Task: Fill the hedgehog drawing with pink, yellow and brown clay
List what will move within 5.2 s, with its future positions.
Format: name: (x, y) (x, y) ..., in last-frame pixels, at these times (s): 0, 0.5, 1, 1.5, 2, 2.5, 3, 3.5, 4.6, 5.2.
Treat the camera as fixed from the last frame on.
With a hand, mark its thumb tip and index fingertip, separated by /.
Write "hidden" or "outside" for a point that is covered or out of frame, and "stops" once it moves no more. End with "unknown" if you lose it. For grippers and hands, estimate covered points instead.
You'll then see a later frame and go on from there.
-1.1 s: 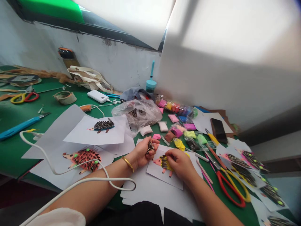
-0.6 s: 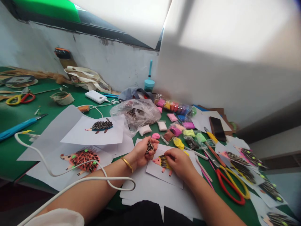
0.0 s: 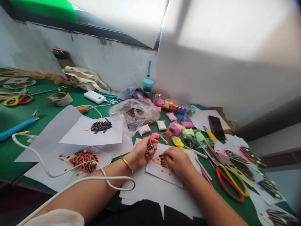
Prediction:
handful of sunflower seeds: (150, 147) (150, 147) (150, 148) (154, 152) (150, 147) (150, 147) (149, 147) (149, 147) (154, 152) (156, 158)
single sunflower seed: hidden hidden hidden hidden (168, 147) (168, 157) (166, 158) (165, 158) hidden hidden
left hand: (152, 138)/(156, 142) (153, 138)/(156, 142) (152, 138)/(157, 142) (159, 143)/(164, 148) (153, 139)/(158, 142) unknown
right hand: (167, 155)/(162, 155) (167, 155)/(162, 155) (171, 151)/(165, 149) (163, 156)/(158, 152) (173, 151)/(167, 149) (173, 158)/(169, 159) (169, 158)/(166, 160) (169, 158)/(165, 161) (167, 155)/(161, 151) (171, 155)/(167, 154)

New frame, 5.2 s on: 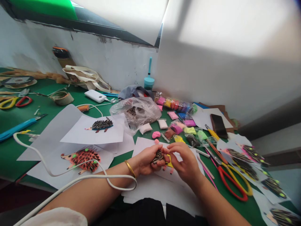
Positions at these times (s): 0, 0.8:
left hand: (163, 145)/(166, 153) (158, 138)/(159, 140)
right hand: (172, 153)/(169, 152) (178, 152)/(176, 154)

